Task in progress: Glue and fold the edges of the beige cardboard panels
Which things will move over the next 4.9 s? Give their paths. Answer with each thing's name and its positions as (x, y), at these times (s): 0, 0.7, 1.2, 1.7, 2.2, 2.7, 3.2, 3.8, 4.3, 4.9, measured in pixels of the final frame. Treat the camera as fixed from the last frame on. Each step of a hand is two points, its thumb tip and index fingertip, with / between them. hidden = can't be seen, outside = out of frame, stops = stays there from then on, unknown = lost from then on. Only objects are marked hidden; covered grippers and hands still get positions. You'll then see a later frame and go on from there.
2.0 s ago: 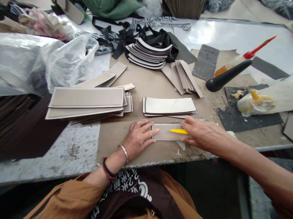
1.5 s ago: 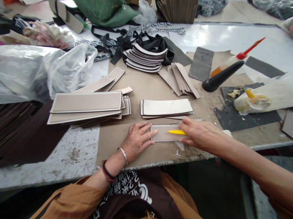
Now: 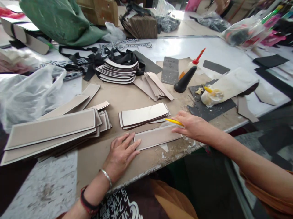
yellow-handled glue brush: (176, 122) (183, 127) (182, 127) (185, 123) (183, 124) (183, 125) (186, 139) (178, 155) (174, 157) (172, 138)
beige panel with white border: (157, 137) (158, 136) (157, 137) (158, 135) (158, 134) (157, 134) (153, 143) (140, 155) (136, 160) (135, 151)
left hand: (138, 150)/(140, 141) (138, 150)/(140, 141) (138, 150)/(140, 141) (138, 150)/(141, 140) (137, 150)/(140, 140) (137, 151)/(139, 140) (185, 181)/(184, 166) (132, 140)/(140, 133) (116, 138)/(121, 136) (80, 156)/(92, 148)
right hand: (173, 129)/(172, 124) (179, 137)/(175, 127) (178, 136)/(175, 128) (178, 133)/(177, 127) (174, 128)/(180, 132) (173, 130)/(182, 135) (174, 140)/(179, 146) (163, 156)/(171, 163) (159, 160)/(169, 167) (161, 138)/(166, 146)

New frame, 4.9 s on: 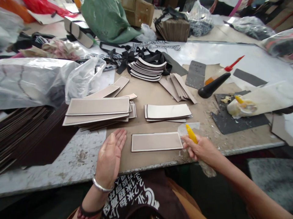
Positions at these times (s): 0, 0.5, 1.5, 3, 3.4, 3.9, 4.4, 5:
yellow-handled glue brush: (193, 138) (181, 136) (173, 139) (207, 151) (204, 158) (193, 170) (202, 165) (214, 160)
beige panel with white border: (157, 142) (157, 141) (155, 143) (152, 129) stops
white cardboard backing panel: (168, 111) (168, 111) (169, 108) (173, 147) stops
left hand: (114, 134)/(121, 130) (156, 156)/(159, 143) (156, 117)/(157, 99) (156, 160)/(153, 139) (156, 160)/(154, 141) stops
right hand: (183, 136)/(185, 145) (177, 142)/(179, 139) (173, 151)/(169, 132) (196, 146)/(196, 146) (197, 155)/(194, 152) (185, 167)/(180, 162) (195, 163)/(193, 161) (203, 159)/(199, 154)

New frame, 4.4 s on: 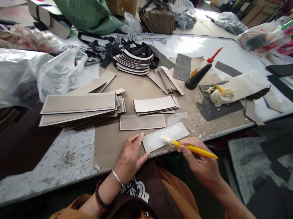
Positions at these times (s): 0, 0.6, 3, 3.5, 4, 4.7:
yellow-handled glue brush: (189, 148) (199, 142) (202, 167) (187, 130) (176, 131) (175, 132)
white cardboard backing panel: (165, 137) (164, 136) (196, 140) (149, 142) (164, 136) (163, 136)
thin beige rectangular sheet: hidden hidden (182, 169) (172, 133) (163, 135) (162, 135)
left hand: (147, 152)/(144, 133) (147, 152)/(144, 134) (160, 160)/(162, 139) (148, 149)/(147, 134) (148, 149)/(144, 131) (147, 150)/(145, 141)
right hand: (183, 147)/(181, 146) (189, 143)/(186, 139) (198, 185)/(194, 165) (187, 138)/(182, 127) (178, 132)/(173, 128) (178, 134)/(173, 130)

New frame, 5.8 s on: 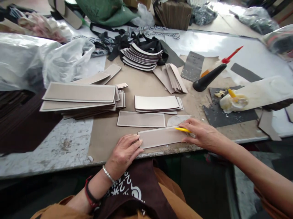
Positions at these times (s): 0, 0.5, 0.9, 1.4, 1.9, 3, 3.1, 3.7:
yellow-handled glue brush: (184, 130) (184, 130) (184, 132) (185, 132) (180, 149) (180, 150) (181, 150) (205, 147)
white cardboard backing panel: (163, 137) (161, 137) (161, 137) (161, 136) (161, 135) (163, 139) (163, 140) (174, 142)
thin beige rectangular sheet: (163, 137) (162, 137) (162, 137) (162, 136) (162, 135) (164, 139) (165, 140) (177, 143)
left hand: (141, 149)/(143, 142) (140, 149)/(144, 142) (147, 150)/(148, 141) (146, 148)/(153, 139) (148, 148)/(153, 139) (157, 138)/(151, 141) (160, 141)/(153, 144) (171, 149)/(165, 150)
right hand: (182, 138)/(177, 128) (183, 137)/(178, 128) (184, 137)/(178, 128) (185, 136)/(180, 124) (185, 145)/(176, 137) (187, 146)/(175, 138) (187, 146)/(176, 138) (196, 129)/(191, 138)

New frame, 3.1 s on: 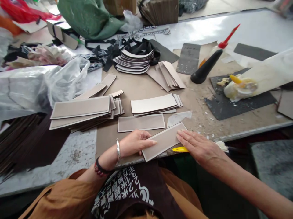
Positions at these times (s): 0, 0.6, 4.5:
yellow-handled glue brush: (184, 150) (205, 145) (166, 122)
white cardboard backing panel: (165, 141) (173, 143) (138, 142)
thin beige rectangular sheet: (165, 141) (173, 143) (138, 142)
left hand: (159, 143)/(153, 146) (167, 151)/(165, 152) (137, 137)/(137, 136)
right hand: (189, 144)/(177, 137) (190, 128)/(190, 136) (150, 126)/(158, 132)

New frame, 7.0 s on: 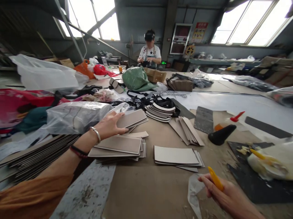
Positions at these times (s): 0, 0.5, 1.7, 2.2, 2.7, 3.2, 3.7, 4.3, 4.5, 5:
yellow-handled glue brush: (217, 181) (231, 174) (273, 160) outside (260, 194) (185, 161) (201, 163) (214, 160) (217, 158) (175, 184)
white cardboard backing panel: (130, 119) (125, 125) stops
thin beige rectangular sheet: (130, 119) (125, 125) stops
white cardboard backing panel: (176, 155) (176, 155) hidden (180, 161) (178, 156) (178, 155) (179, 157) (176, 157) (178, 157) (180, 158)
left hand: (127, 129)/(124, 114) (160, 165)/(161, 146) unknown
right hand: (202, 178)/(205, 193) (219, 160)/(206, 163) (279, 169)/(273, 168) outside (246, 183)/(244, 182) (179, 157)/(181, 158) (193, 159)/(194, 160) (206, 155)/(210, 157) (211, 155)/(212, 157) (176, 182)/(169, 175)

